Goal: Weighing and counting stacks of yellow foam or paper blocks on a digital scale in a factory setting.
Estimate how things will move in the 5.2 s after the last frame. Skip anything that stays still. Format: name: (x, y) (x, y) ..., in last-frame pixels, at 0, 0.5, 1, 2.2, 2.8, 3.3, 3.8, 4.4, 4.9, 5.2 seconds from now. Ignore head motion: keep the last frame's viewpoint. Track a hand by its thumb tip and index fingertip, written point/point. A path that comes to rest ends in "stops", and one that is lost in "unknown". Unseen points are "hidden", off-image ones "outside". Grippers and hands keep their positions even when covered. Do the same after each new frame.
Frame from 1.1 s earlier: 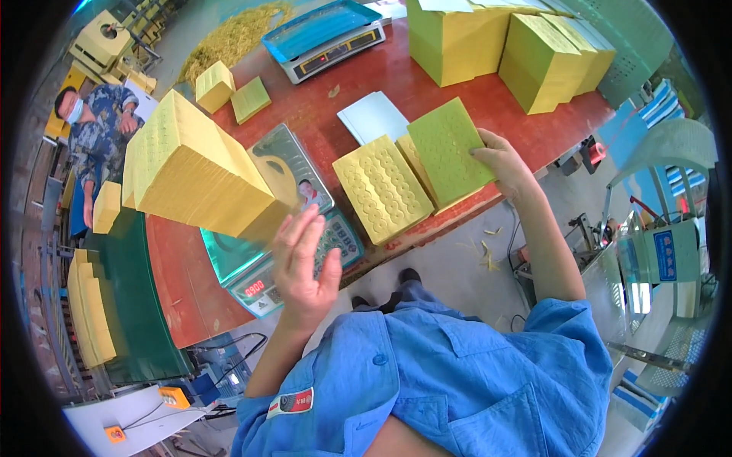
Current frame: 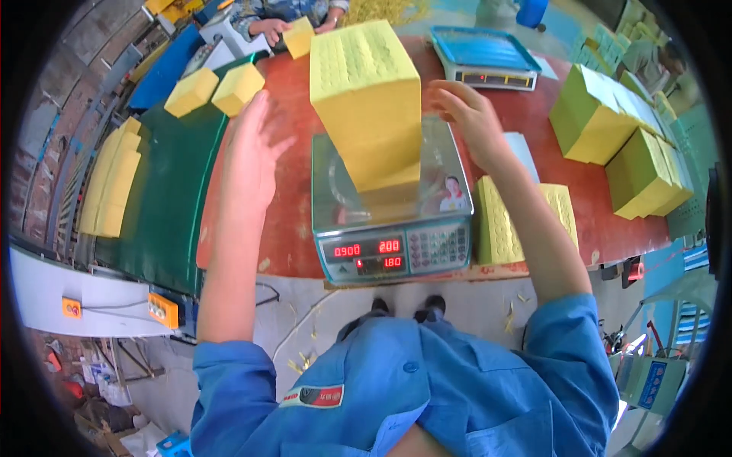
tall stack of yellow paper: (369, 109) (363, 135) (364, 153) (599, 165) (609, 160) (620, 165) stops
left hand: (259, 102)/(265, 94) (324, 86)/(351, 99) (310, 105)/(338, 119) (608, 147)/(601, 158) (619, 149)/(607, 157) (613, 160)/(582, 145) (254, 270)/(264, 256) (176, 324)/(164, 314) stops
right hand: (445, 99)/(436, 92) (414, 113)/(394, 117) (415, 237)/(401, 236) (609, 203)/(595, 200) (594, 211)/(590, 212) (609, 206)/(603, 210) (330, 273)/(326, 278) (187, 316)/(171, 308) (191, 322)/(173, 308) (217, 327)/(203, 314)

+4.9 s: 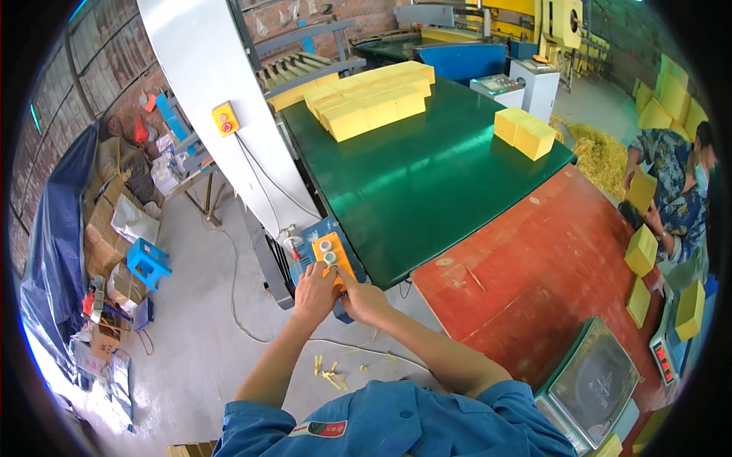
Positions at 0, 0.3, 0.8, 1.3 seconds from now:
right hand: (345, 300)/(342, 270) (362, 332)/(362, 306) (408, 344)/(407, 335) (462, 347)/(460, 341)

